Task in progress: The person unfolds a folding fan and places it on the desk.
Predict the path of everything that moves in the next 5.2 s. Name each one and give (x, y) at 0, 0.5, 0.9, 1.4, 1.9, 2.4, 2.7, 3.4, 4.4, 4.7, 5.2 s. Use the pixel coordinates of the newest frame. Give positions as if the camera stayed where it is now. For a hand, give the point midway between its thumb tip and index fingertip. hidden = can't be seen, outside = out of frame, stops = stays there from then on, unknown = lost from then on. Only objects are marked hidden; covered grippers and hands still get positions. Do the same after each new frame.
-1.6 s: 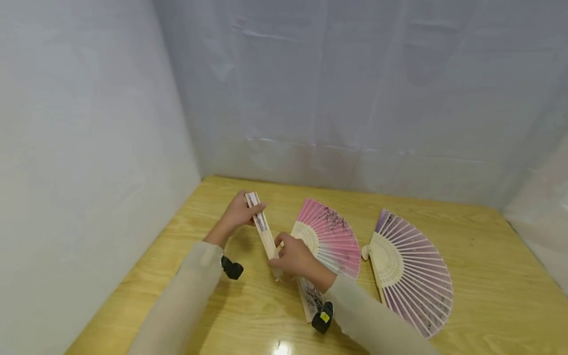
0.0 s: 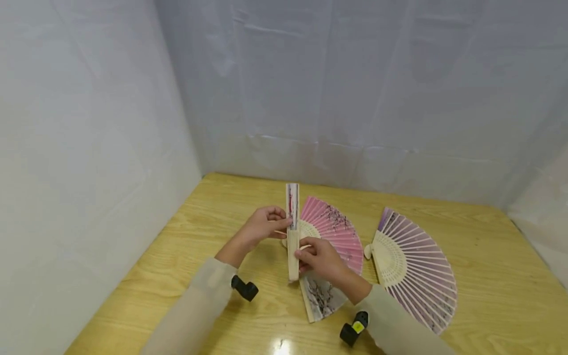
white folding fan with red blossoms: (293, 230) (301, 227) (300, 227) (301, 224) (303, 220) (306, 212) (306, 209) stops
left hand: (282, 219) (289, 224) (290, 227) (290, 226) (291, 223) (296, 228) (297, 228) (293, 226) stops
right hand: (287, 247) (294, 246) (294, 246) (296, 244) (299, 241) (303, 235) (304, 231) (306, 225) (306, 231) stops

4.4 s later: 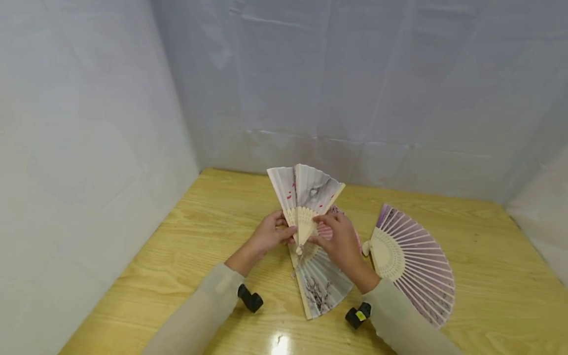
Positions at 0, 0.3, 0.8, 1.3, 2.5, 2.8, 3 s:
white folding fan with red blossoms: (304, 203) (307, 204) (306, 203) (309, 202) (295, 192) (286, 187) (284, 187)
left hand: (289, 222) (289, 222) (286, 223) (284, 220) (267, 205) (256, 200) (252, 201)
right hand: (303, 228) (305, 229) (304, 229) (308, 230) (320, 230) (323, 231) (328, 232)

